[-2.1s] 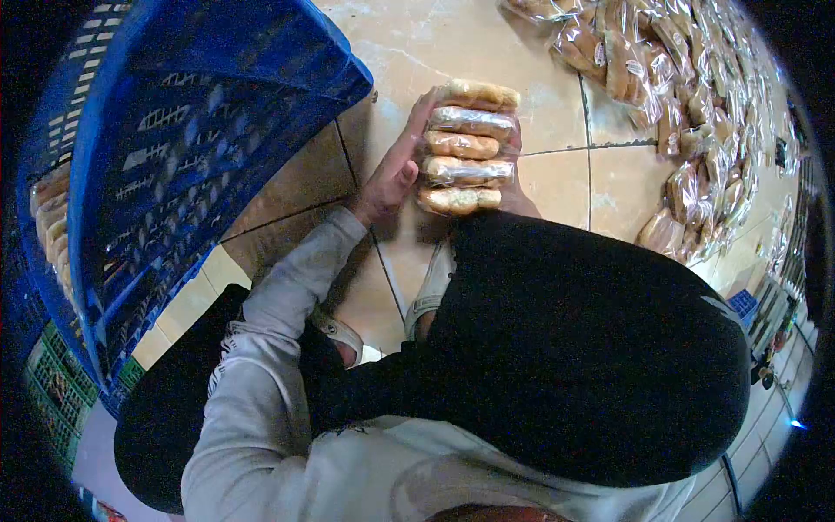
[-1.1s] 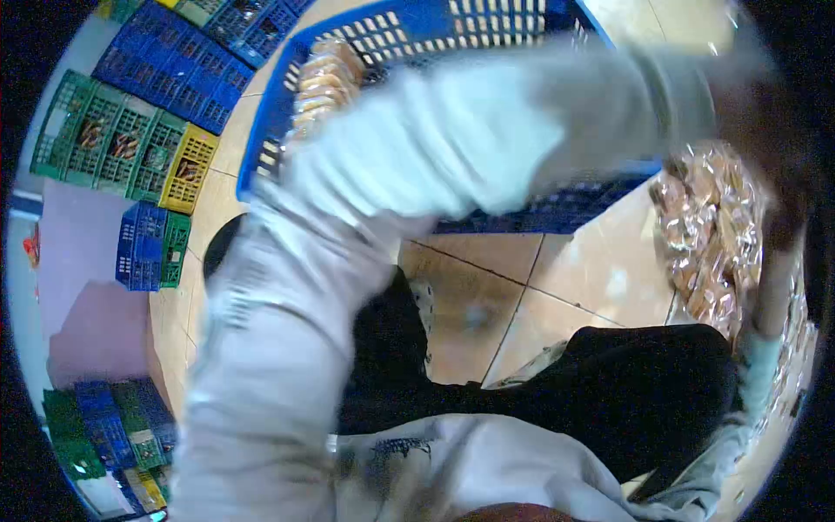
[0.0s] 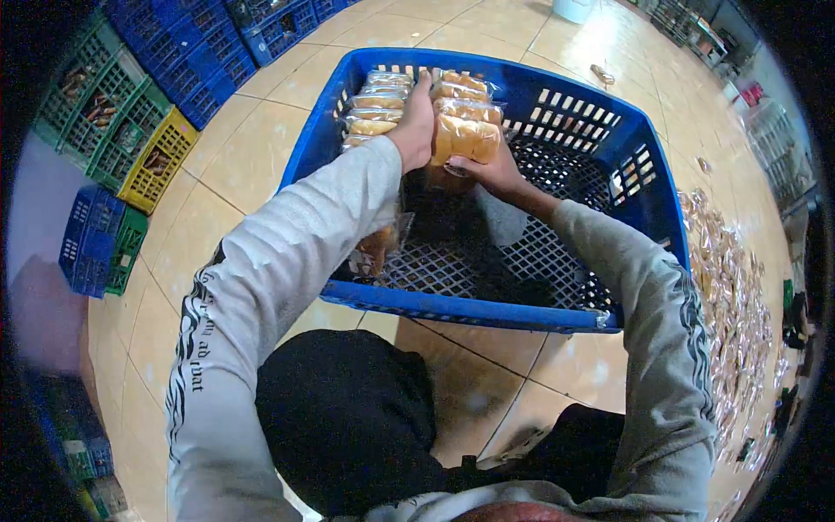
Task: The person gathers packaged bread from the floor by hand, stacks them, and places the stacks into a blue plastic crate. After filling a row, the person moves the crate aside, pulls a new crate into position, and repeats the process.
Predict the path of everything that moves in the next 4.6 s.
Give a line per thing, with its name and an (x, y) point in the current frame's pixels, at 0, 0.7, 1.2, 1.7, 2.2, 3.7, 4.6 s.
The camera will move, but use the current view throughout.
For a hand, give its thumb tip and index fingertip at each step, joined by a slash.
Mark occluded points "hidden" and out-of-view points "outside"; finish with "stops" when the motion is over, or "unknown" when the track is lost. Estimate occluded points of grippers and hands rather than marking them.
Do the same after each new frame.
stack of packaged bread: (465, 120) (456, 121) (454, 131) (448, 138) (448, 142) (443, 133) (443, 133)
left hand: (426, 69)/(468, 91) (430, 71)/(456, 90) (465, 120)/(449, 86) (463, 121)/(450, 85) (462, 121)/(447, 86) (591, 344)/(611, 311) (593, 253)/(586, 250)
right hand: (449, 159)/(460, 117) (442, 158)/(462, 112) (433, 171)/(461, 114) (475, 125)/(453, 119) (545, 206)/(546, 192) (663, 450)/(678, 427) (662, 449)/(680, 431)

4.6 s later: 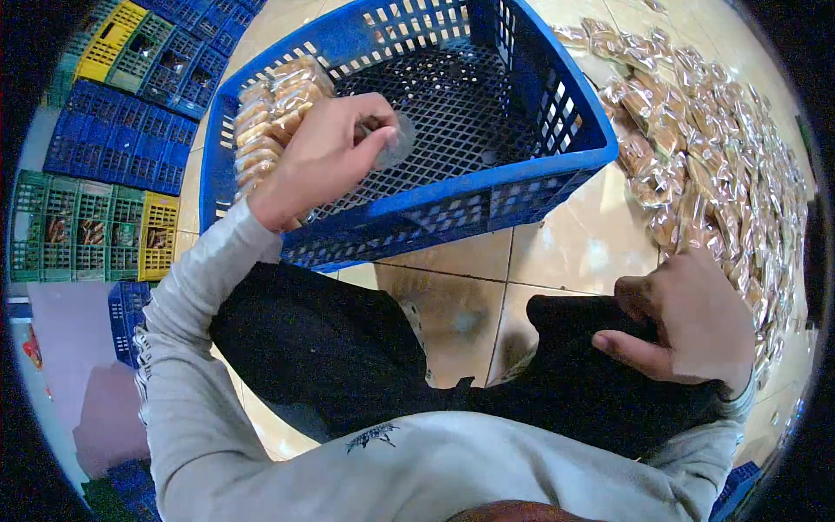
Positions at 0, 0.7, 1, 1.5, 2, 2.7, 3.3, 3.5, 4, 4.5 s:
stack of packaged bread: hidden hidden hidden hidden hidden hidden hidden hidden (552, 210) (482, 297)
clear packet of bread rolls: hidden (483, 16) (483, 16) (483, 16) (483, 16) (483, 16) (496, 13) (550, 62) (582, 167) (567, 262)
clear packet of bread rolls: hidden hidden hidden hidden hidden hidden hidden (572, 40) (610, 189) (600, 217)
left hand: (391, 134)/(389, 135) (432, 249)/(438, 240) (466, 169)/(443, 149) (453, 158)/(419, 167) (446, 167)/(430, 159) (436, 193)/(417, 190) (417, 194)/(406, 183) (403, 133)/(395, 124) (394, 103)/(383, 117) (473, 288)/(485, 251)
right hand: (611, 350)/(649, 318) (636, 281)/(655, 267) (592, 85)/(594, 73) (536, 89)/(532, 63) (570, 116)/(567, 95) (409, 31)/(398, 27) (505, 42)/(506, 36) (559, 104)/(558, 94) (578, 219)/(582, 216) (583, 290)/(589, 292)

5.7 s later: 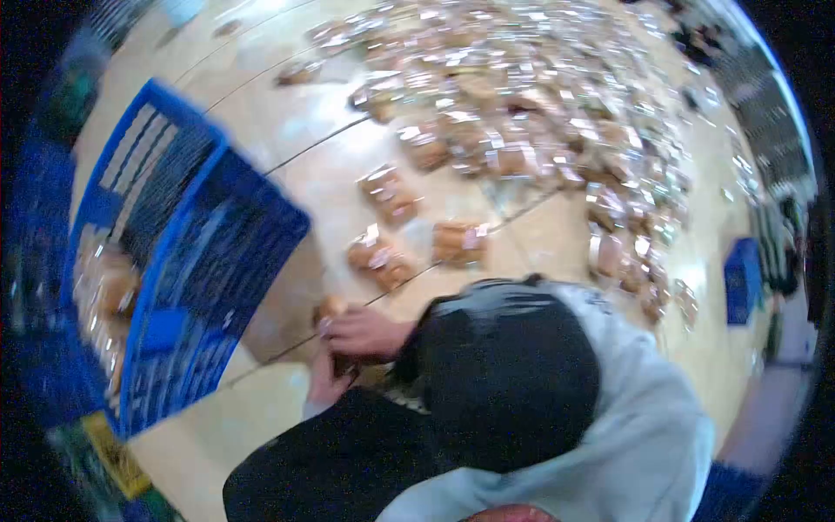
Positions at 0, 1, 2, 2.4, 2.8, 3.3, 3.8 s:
stack of packaged bread: (334, 320) (294, 285) (341, 312) (377, 316) (392, 303) (411, 286) (472, 247)
clear packet of bread rolls: (381, 258) (374, 258) (398, 341) hidden hidden hidden hidden
left hand: (351, 371)/(338, 336) (314, 320)/(287, 293) (329, 320)/(335, 305) (355, 312)/(347, 314) (385, 309)/(380, 301) (408, 309)/(397, 287) (419, 316)/(421, 318)
right hand: (348, 354)/(333, 345) (384, 307)/(355, 240) (386, 347)/(365, 288) (396, 341)/(385, 283) (401, 334)/(398, 280) (420, 318)/(426, 270) (476, 261)/(449, 221)

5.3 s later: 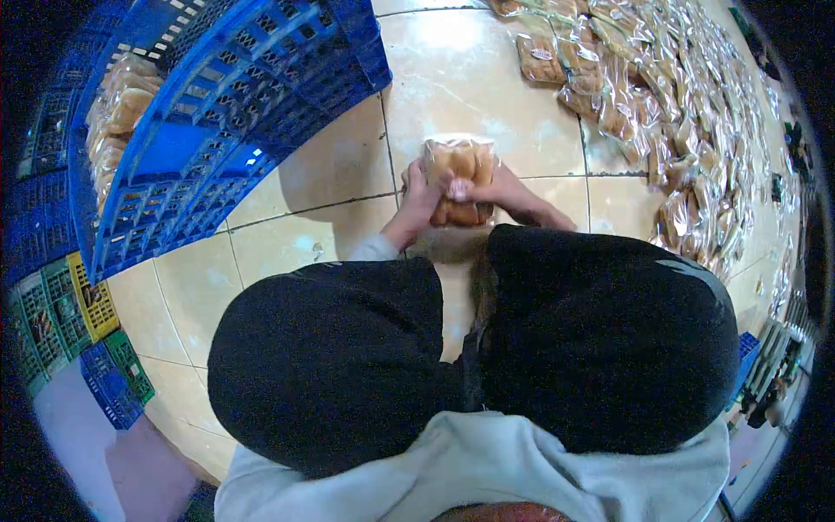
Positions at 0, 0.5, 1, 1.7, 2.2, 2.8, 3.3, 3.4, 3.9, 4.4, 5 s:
stack of packaged bread: (459, 180) (441, 195) (480, 145) (523, 68) (501, 114) (470, 137) (502, 161) (523, 159) hidden (107, 136) (125, 147)
left hand: (442, 170)/(433, 155) (444, 250)/(414, 166) (483, 148)/(461, 105) (516, 43)/(509, 51) (474, 84)/(478, 98) (437, 108)/(452, 118) (495, 147)/(457, 146) (521, 140)/(487, 132) unknown
right hand: (454, 198)/(446, 154) (460, 218)/(441, 176) (475, 167)/(472, 109) (527, 62)/(523, 53) (506, 94)/(488, 87) (465, 113)/(457, 124) (509, 151)/(494, 129) (527, 150)/(510, 125) unknown

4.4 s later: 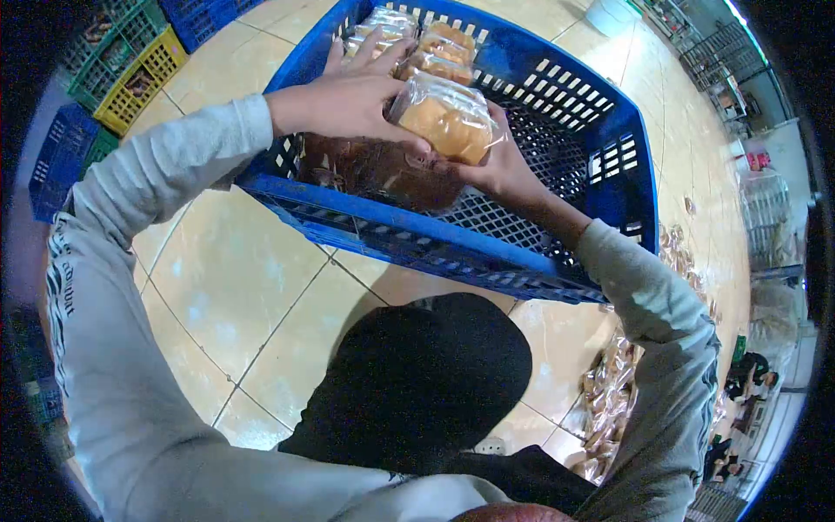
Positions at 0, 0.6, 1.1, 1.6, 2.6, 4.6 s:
stack of packaged bread: (444, 124) (421, 145) (423, 149) (419, 155) hidden hidden
left hand: (412, 159)/(409, 85) (403, 183)/(439, 101) (408, 178)/(436, 96) (410, 180)/(438, 103) (603, 454)/(622, 447) outside
right hand: (438, 171)/(470, 95) (417, 193)/(458, 102) (513, 99)/(492, 126) (638, 240)/(613, 239) (566, 439)/(578, 435) unknown

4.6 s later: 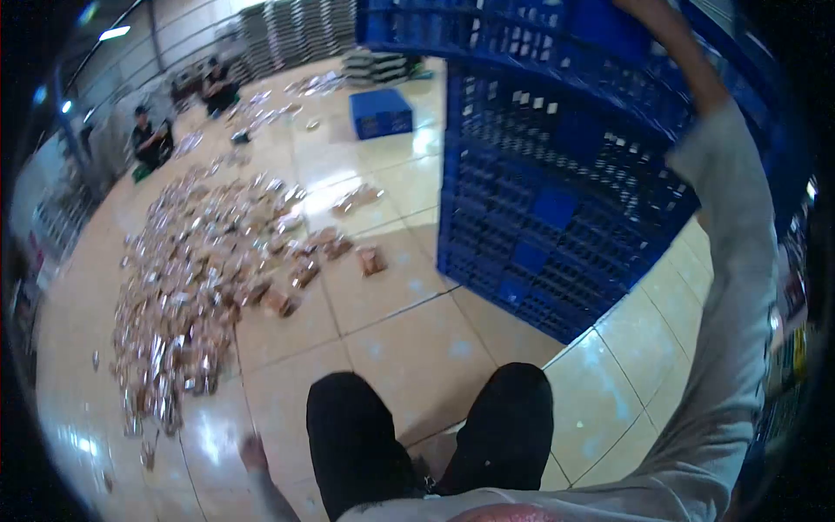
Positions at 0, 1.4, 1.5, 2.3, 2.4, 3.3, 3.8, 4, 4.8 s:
empty blue plastic crate: (548, 39) (335, 380) (326, 383) (274, 463) (268, 471) (248, 466) (259, 480) (259, 481) (214, 514)
empty blue plastic crate: (574, 137) (574, 137) (574, 137) (518, 182) (507, 191) (347, 388) (339, 367) (339, 362) (208, 494)
left hand: (269, 379)/(247, 363) (295, 456)/(271, 460) (291, 474)/(272, 477) unknown
right hand: outside (340, 356)/(356, 336) (405, 209)/(416, 184) unknown

